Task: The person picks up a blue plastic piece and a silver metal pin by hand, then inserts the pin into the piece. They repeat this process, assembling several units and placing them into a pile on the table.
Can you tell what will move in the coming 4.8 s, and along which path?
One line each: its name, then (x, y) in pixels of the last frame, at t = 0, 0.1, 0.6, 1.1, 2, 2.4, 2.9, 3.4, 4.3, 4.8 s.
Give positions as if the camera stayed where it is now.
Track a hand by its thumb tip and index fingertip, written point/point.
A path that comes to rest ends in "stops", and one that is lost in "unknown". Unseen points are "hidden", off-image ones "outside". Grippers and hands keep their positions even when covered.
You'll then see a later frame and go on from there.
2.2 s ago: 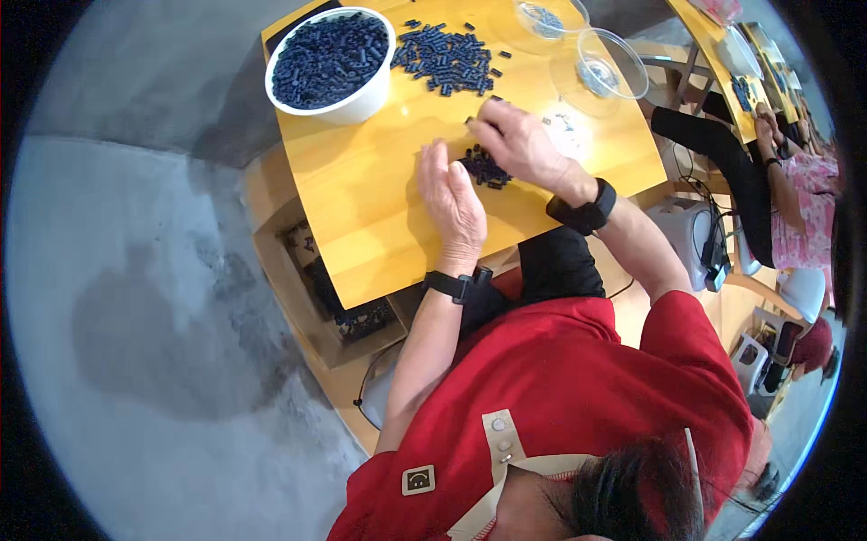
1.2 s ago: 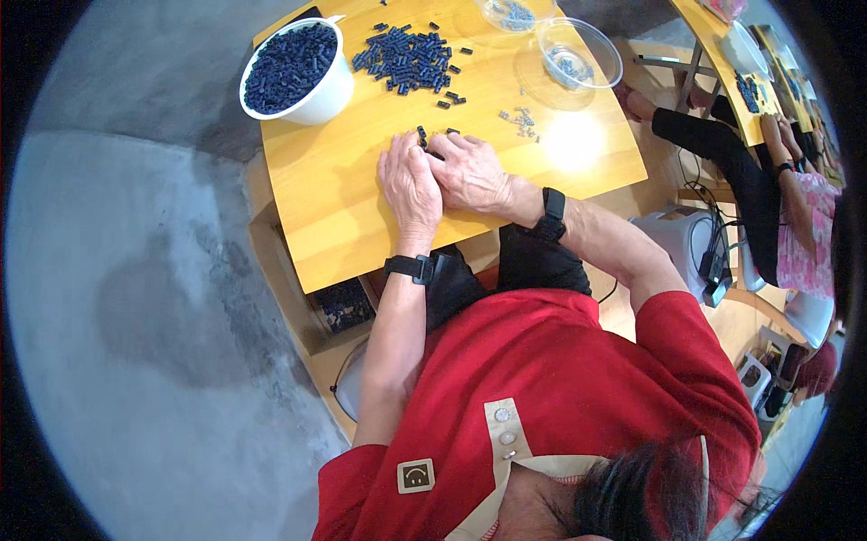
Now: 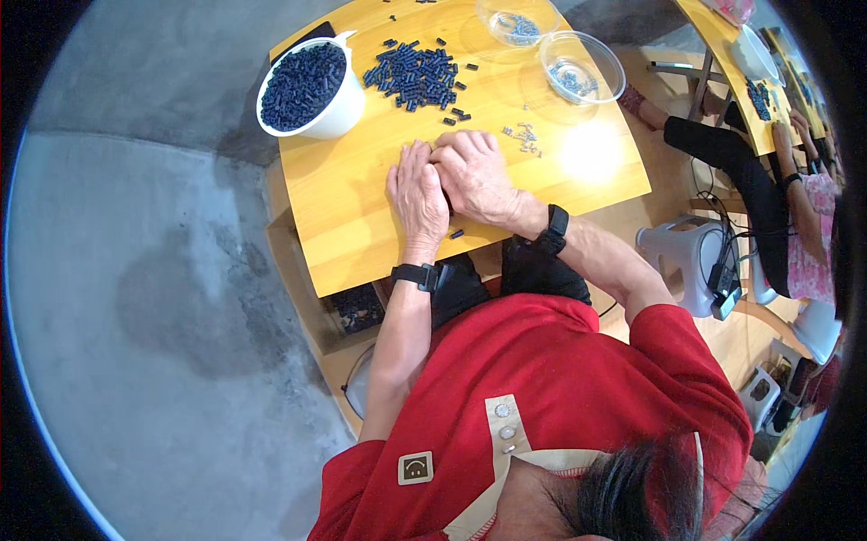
heap of small dark blue plastic pieces: (441, 168) (442, 169) (449, 174) (459, 178) (452, 158) (447, 167) (455, 176) stops
left hand: (428, 165)/(426, 145) (429, 165)/(425, 145) (436, 169)/(431, 146) (450, 165)/(440, 146) unknown
right hand: (439, 176)/(438, 155) (444, 168)/(446, 144) (447, 194)/(447, 147) (453, 224)/(447, 147) (462, 193)/(450, 143) (464, 189)/(459, 141) (555, 161)/(526, 147) (552, 171)/(535, 164) (452, 229)/(457, 223) (451, 223)/(459, 220)

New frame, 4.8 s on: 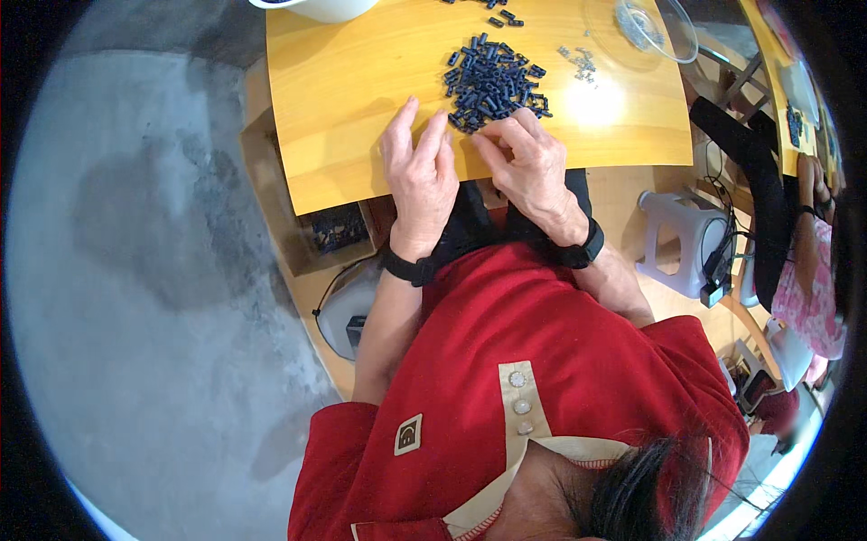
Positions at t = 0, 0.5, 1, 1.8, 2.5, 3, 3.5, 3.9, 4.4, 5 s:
dark blue plastic barrel: hidden (449, 121) (441, 124) (438, 130) (414, 184) (449, 231) (437, 260) (443, 263) (450, 268) (459, 274)
left hand: (441, 136)/(437, 114) (445, 131)/(441, 115) (437, 132)/(431, 128) (433, 138)/(427, 134) (405, 193)/(403, 186) (443, 238)/(440, 236) (432, 264)/(429, 264) (444, 292)/(443, 287) (443, 291)/(442, 285) (453, 280)/(453, 277)
right hand: (477, 141)/(488, 139) (494, 150)/(504, 147) (495, 160)/(511, 151) (500, 126)/(515, 122) (574, 126)/(569, 128) (506, 219)/(505, 214) (456, 171)/(452, 165) (483, 215)/(474, 206) (545, 247)/(535, 240) (464, 209)/(453, 199)

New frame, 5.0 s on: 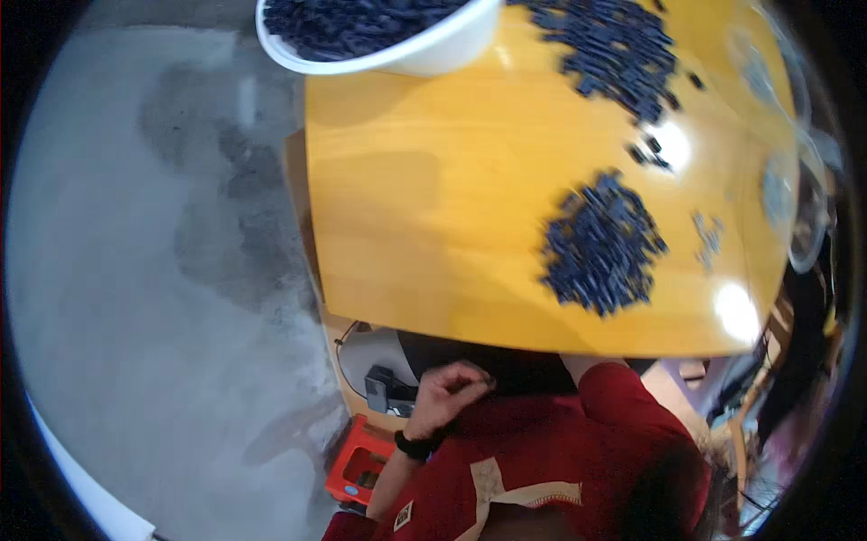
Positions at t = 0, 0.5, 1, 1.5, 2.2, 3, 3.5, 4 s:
dark blue plastic barrel: (490, 383) (514, 357) (560, 293) (597, 345) (595, 360) (603, 337) (600, 339) (597, 342)
left hand: (483, 387)/(483, 385) (505, 362)/(502, 357) (546, 304)/(545, 291) (578, 350)/(585, 333) (588, 367)/(595, 356) (596, 343)/(603, 338) (587, 342)/(591, 337) (584, 345)/(589, 340)
right hand: (515, 299)/(506, 283) (559, 362)/(555, 350) (656, 253)/(657, 243) (626, 361)/(627, 345) (614, 351)/(591, 363) (613, 338)/(605, 335) (707, 265)/(711, 259) (704, 259)/(706, 255)

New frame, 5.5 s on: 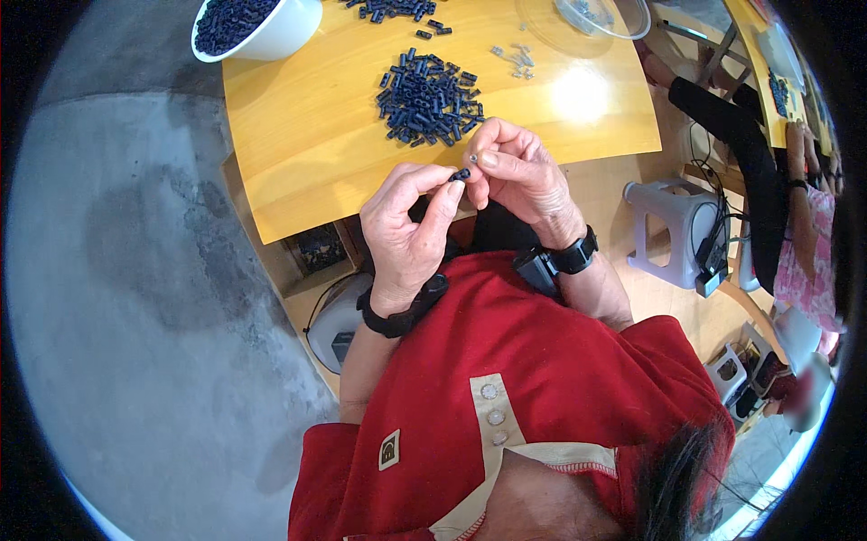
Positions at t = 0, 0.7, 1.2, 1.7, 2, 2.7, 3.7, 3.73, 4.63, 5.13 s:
dark blue plastic barrel: (459, 176) (459, 163) (448, 170) (460, 182) (475, 204) (456, 192) (469, 192) (469, 191) (469, 193) (472, 199)
silver metal spring pin: (473, 158) (457, 123) (475, 161) (469, 181) (466, 184) (460, 190) (473, 189) (473, 188) (474, 192) hidden
dark blue plastic plunger: hidden hidden hidden hidden hidden (485, 121) (494, 176) (493, 176) (490, 187) (489, 196)
left hand: (453, 187)/(451, 173) (454, 170)/(453, 155) (445, 178)/(439, 169) (455, 191)/(446, 182) (465, 207)/(463, 198) (450, 198)/(445, 192) (458, 200)/(454, 192) (459, 199)/(455, 192) (460, 200)/(457, 193) (464, 205)/(461, 197)
right hand: (487, 150)/(479, 151) (465, 126)/(458, 118) (483, 153)/(476, 153) (477, 177)/(478, 174) (480, 194)/(477, 191) (494, 132)/(497, 125) (503, 174)/(490, 160) (501, 174)/(489, 161) (503, 185)/(494, 175) (500, 196)/(490, 185)

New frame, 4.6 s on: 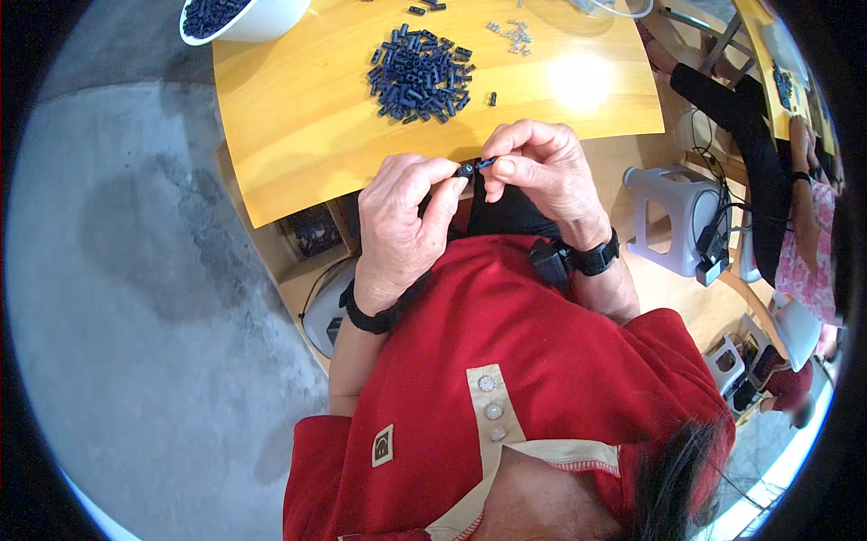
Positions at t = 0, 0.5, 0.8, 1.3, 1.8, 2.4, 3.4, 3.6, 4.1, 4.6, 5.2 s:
dark blue plastic barrel: (463, 170) (467, 177) (469, 178) (467, 178) (469, 176) (468, 173) (477, 170) (485, 176) (481, 179) (462, 183) (440, 188)
left hand: (454, 178)/(450, 170) (458, 182)/(454, 175) (459, 184)/(455, 176) (457, 187)/(451, 182) (459, 183)/(454, 179) (455, 179)/(452, 174) (463, 177)/(462, 171) (471, 183)/(471, 175) (472, 185)/(472, 168) (465, 205)/(469, 191) (434, 190)/(430, 178)
right hand: (499, 161)/(489, 151) (496, 173)/(485, 161) (496, 176)/(489, 162) (493, 179)/(491, 172) (495, 180)/(496, 174) (498, 175)/(503, 171) (511, 147)/(494, 154) (505, 157)/(495, 166) (482, 164)/(475, 180) (475, 193)/(448, 201) (453, 175)/(437, 192)

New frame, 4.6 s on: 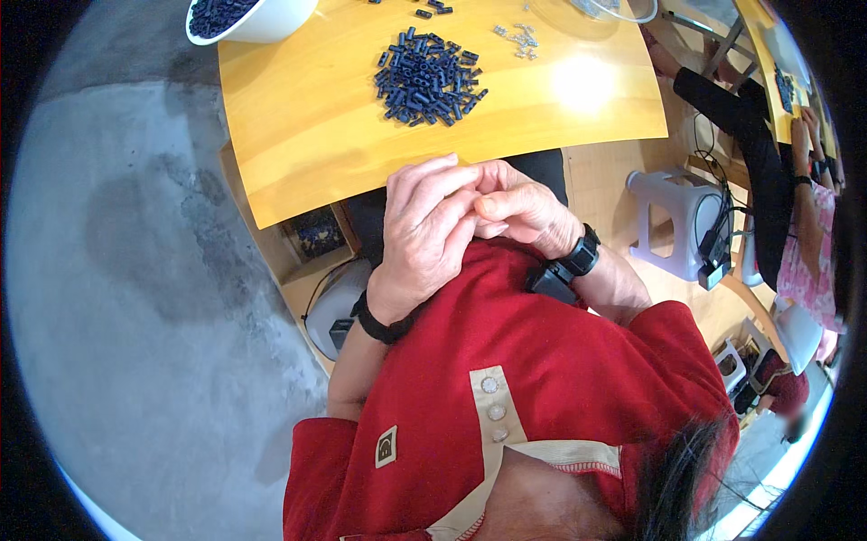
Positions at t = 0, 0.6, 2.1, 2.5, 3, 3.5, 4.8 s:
dark blue plastic barrel: (470, 186) (449, 191) (291, 127) stops
dark blue plastic barrel: hidden hidden (473, 174) (472, 174) (469, 172) (473, 176) (477, 192)
silver metal spring pin: hidden hidden hidden hidden (525, 58) (511, 140) (481, 190)
left hand: (471, 208)/(476, 194) (440, 193)/(437, 181) (467, 187)/(467, 169) (464, 183)/(461, 171) (463, 180)/(460, 167) (465, 186)/(462, 171) (470, 200)/(474, 188)
right hand: (482, 196)/(455, 204) (460, 178)/(443, 195) (484, 168)/(482, 168) (502, 127)/(503, 126) (538, 63)/(540, 60) (522, 136)/(513, 130) (490, 173)/(487, 169)

